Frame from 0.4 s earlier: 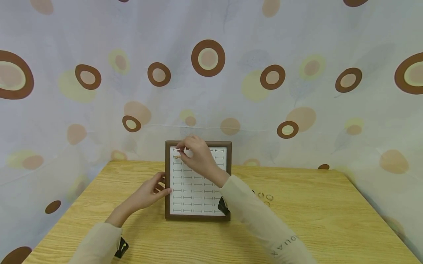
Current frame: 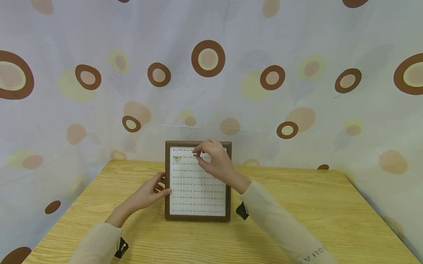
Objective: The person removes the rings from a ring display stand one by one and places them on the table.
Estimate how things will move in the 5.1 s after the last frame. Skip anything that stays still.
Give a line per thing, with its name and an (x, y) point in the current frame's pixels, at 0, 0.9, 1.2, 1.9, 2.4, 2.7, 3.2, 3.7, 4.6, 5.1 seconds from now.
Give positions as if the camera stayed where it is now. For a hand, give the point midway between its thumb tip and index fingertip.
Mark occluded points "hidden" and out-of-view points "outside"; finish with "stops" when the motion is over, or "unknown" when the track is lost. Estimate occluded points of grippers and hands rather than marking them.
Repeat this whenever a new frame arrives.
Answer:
thin dark metal ring: (195, 154) (239, 175) (246, 185) (248, 205) stops
right hand: (201, 154) (243, 173) (248, 183) (250, 201) (251, 204) (251, 204) (251, 194) (246, 182) (224, 169) (209, 166)

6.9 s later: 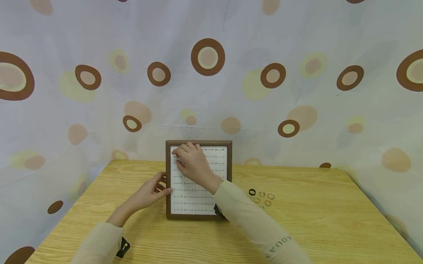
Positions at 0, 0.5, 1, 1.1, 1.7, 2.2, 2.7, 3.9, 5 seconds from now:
gold ring: (176, 157) (177, 157) (176, 157) (176, 157) (176, 157) (171, 160) (180, 165) (240, 185) hidden
right hand: (181, 156) (181, 155) (181, 155) (181, 155) (181, 156) (177, 158) (185, 164) (242, 182) unknown

